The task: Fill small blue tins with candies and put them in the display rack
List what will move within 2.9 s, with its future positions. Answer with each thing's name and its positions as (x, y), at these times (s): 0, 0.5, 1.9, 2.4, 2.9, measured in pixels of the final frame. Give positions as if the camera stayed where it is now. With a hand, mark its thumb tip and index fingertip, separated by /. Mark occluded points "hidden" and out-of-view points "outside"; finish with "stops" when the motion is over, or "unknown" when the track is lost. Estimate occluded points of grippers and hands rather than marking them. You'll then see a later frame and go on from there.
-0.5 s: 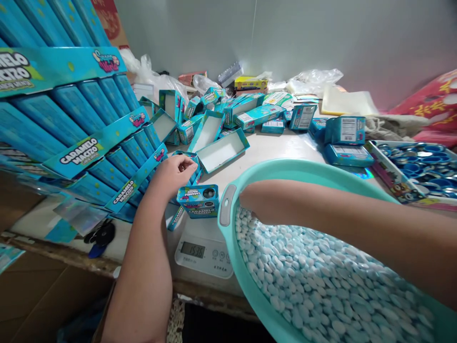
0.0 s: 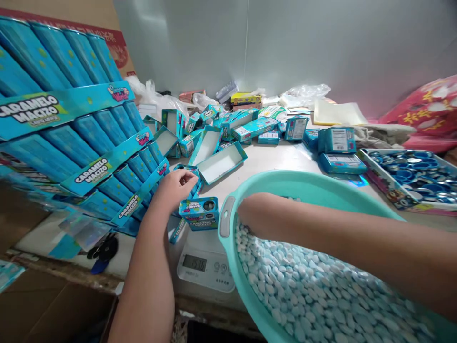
left hand: (198, 178)/(196, 181) (197, 178)/(196, 180) (196, 178)/(195, 181) (196, 178)/(195, 181) (183, 170)/(184, 175)

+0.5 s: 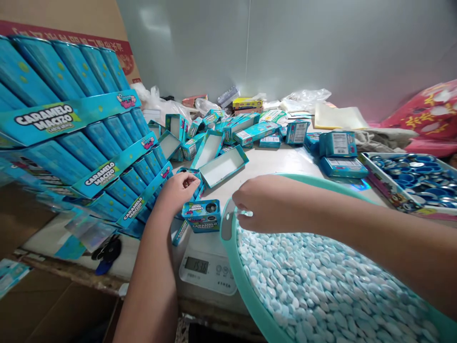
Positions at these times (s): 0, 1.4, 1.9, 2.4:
left hand: (199, 181)/(198, 183) (198, 181)/(198, 184) (199, 182)/(198, 184) (186, 174)/(187, 178)

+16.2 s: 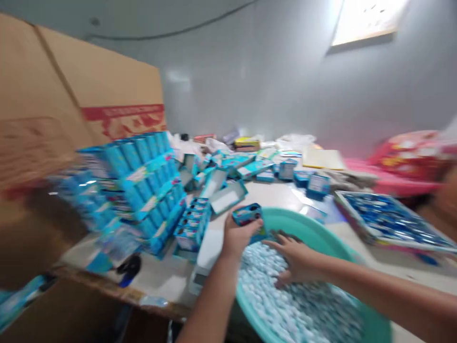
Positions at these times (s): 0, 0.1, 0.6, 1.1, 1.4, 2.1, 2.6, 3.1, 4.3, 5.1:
small blue candy tin: (248, 219) (254, 222) (259, 222) (262, 225) (269, 234) (271, 239) (273, 239) (275, 240) stops
handful of blue and white candies: hidden hidden (271, 257) (298, 246) (297, 222) (288, 227) (290, 227) (293, 227) (293, 222) (291, 226)
left hand: (268, 220)/(250, 209) (270, 223)/(253, 209) (273, 227)/(259, 212) (269, 233)/(261, 211) (277, 245)/(275, 224) (280, 249)/(282, 232) (282, 249)/(281, 231) (282, 250)/(284, 234) (286, 248)/(282, 230) (284, 247)/(275, 229)
right hand: (282, 291)/(267, 244) (280, 293)/(264, 244) (269, 274)/(262, 249) (285, 255)/(286, 251) (292, 213)/(293, 213) (286, 207)/(293, 211) (288, 205)/(293, 213) (290, 206)/(294, 215) (300, 205)/(298, 215) (310, 198)/(292, 210)

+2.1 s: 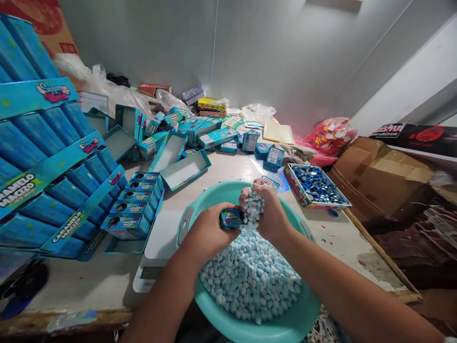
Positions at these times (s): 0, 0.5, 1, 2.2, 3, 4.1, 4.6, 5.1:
handful of blue and white candies: (253, 208) (255, 208) (258, 208) (261, 204) (260, 210) hidden hidden hidden
handful of blue and white candies: hidden hidden hidden hidden hidden (241, 235) (258, 201) (255, 207)
left hand: (240, 230)/(243, 210) (242, 230)/(243, 210) (243, 230)/(245, 212) (247, 229)/(245, 210) (245, 228)/(237, 209) (240, 220)/(231, 206) (242, 233)/(240, 213) (242, 233)/(244, 213)
right hand: (253, 185)/(258, 189) (256, 183)/(258, 191) (258, 183)/(261, 195) (271, 183)/(267, 196) (285, 175)/(261, 189) (237, 244)/(239, 236) (263, 184)/(257, 194) (262, 187)/(258, 198)

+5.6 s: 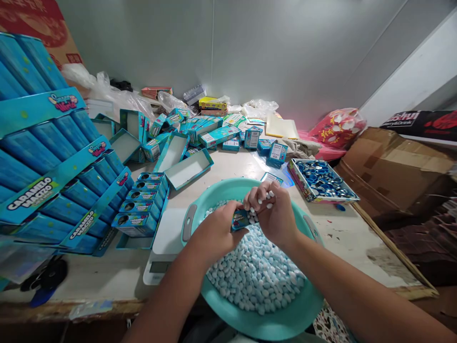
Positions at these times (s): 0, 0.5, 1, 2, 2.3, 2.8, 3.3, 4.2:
small blue candy tin: (241, 220) (245, 218) (244, 213) (235, 212) (237, 214) (235, 216) (236, 215) (224, 204)
few blue and white candies: hidden hidden hidden hidden (265, 209) (251, 204) hidden hidden
left hand: (247, 230)/(247, 212) (251, 229)/(254, 211) (250, 224)/(250, 201) (240, 219)/(239, 198) (240, 222)/(242, 200) (243, 227)/(244, 202) (243, 223)/(244, 201) (227, 206)/(206, 173)
right hand: (270, 179)/(266, 200) (265, 186)/(264, 202) (272, 184)/(250, 191) (247, 239)/(250, 242) (260, 208)/(257, 211) (245, 211)/(242, 200) (254, 208)/(247, 200) (250, 237)/(242, 212)

